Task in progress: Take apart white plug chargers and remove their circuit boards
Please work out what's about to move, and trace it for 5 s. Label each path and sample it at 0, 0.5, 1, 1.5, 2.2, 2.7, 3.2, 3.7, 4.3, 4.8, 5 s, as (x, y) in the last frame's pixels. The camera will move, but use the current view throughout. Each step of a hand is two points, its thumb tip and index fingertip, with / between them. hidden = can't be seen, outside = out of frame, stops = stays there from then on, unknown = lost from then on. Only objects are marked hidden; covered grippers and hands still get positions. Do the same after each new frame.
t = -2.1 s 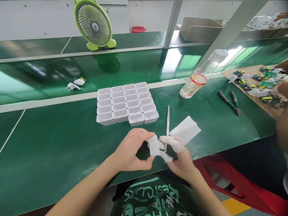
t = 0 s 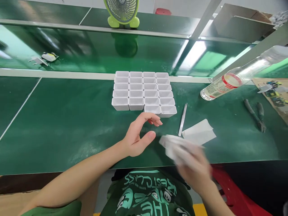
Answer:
white plug charger: (178, 150) (178, 155) (182, 154) (175, 147) hidden (195, 94) (179, 39) stops
white charger shell: (152, 110) (152, 110) (152, 110) (152, 110) (152, 110) (152, 110) (152, 110) (152, 117) (152, 114) (146, 112) (149, 112)
left hand: (154, 135)/(160, 121) (165, 163)/(173, 134) (169, 165)/(177, 134) (156, 149)/(164, 128) (168, 163)/(177, 134) (157, 131)/(161, 119) (152, 125)/(157, 115) (155, 124)/(155, 115) (150, 124)/(159, 117) (149, 125)/(158, 119) (147, 124)/(159, 118)

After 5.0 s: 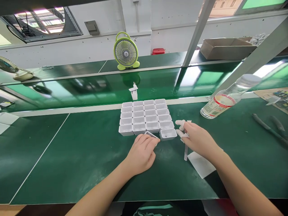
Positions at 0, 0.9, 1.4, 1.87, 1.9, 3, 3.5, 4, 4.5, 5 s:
metal tweezers: (186, 148) (186, 148) (186, 148) (186, 148) (186, 148) (187, 135) (200, 118) (203, 119) (200, 118) (199, 119)
right hand: (185, 135)/(181, 131) (187, 137)/(188, 138) (187, 137)/(189, 138) (188, 137)/(190, 138) (188, 137)/(190, 138) (188, 133)/(184, 125) (200, 117)/(198, 108) (194, 117)/(191, 114) (194, 120)/(190, 116) (193, 126)/(187, 121)

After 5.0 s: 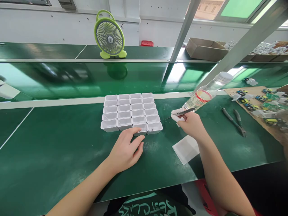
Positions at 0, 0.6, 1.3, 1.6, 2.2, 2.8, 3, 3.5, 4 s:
right hand: (177, 119)/(172, 115) (175, 119)/(172, 115) (176, 118)/(175, 110) (175, 117)/(177, 105) (178, 114)/(188, 99) (177, 114)/(178, 105) (180, 112)/(181, 103) (184, 110)/(186, 101) (179, 114)/(181, 105)

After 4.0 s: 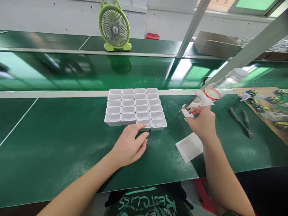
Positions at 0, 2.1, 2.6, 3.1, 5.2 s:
metal tweezers: (185, 107) hidden hidden (179, 112) (183, 108)

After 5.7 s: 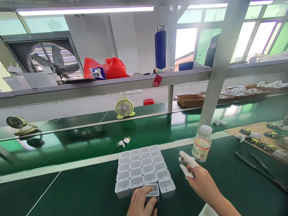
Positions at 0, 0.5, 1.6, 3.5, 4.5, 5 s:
white charger shell: hidden (152, 191) (152, 202) (157, 207) (155, 206) (159, 212)
metal tweezers: (185, 162) (188, 161) (187, 166) (174, 175) stops
circuit board with wired white plug cap: (220, 122) (220, 122) (220, 122) (177, 143) (173, 153) (174, 166)
right hand: (191, 171)/(183, 158) (192, 170)/(186, 161) (188, 169)/(185, 154) (178, 135)/(181, 133) (174, 148)/(178, 148) (187, 164)/(175, 156)

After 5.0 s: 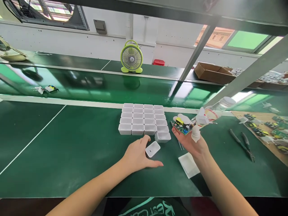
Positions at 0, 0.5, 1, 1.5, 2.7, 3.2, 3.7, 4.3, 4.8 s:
white charger shell: (153, 149) (159, 156) (156, 155) (156, 154) (155, 154) (155, 155) (155, 158) (156, 156) (157, 149)
circuit board with wired white plug cap: (186, 124) (181, 147) (172, 151) (169, 150) (166, 150) (166, 151) (159, 153) (150, 156) (154, 140)
left hand: (162, 166)/(150, 146) (159, 169)/(159, 147) (157, 163)/(158, 141) (158, 162)/(158, 140) (157, 163)/(156, 141) (159, 164)/(157, 141) (160, 168)/(157, 143) (161, 172)/(161, 139) (153, 147)/(155, 137)
right hand: (196, 125)/(182, 117) (189, 163)/(176, 133) (180, 172)/(178, 140) (171, 169)/(174, 140) (170, 166)/(170, 139) (169, 168)/(169, 140) unknown

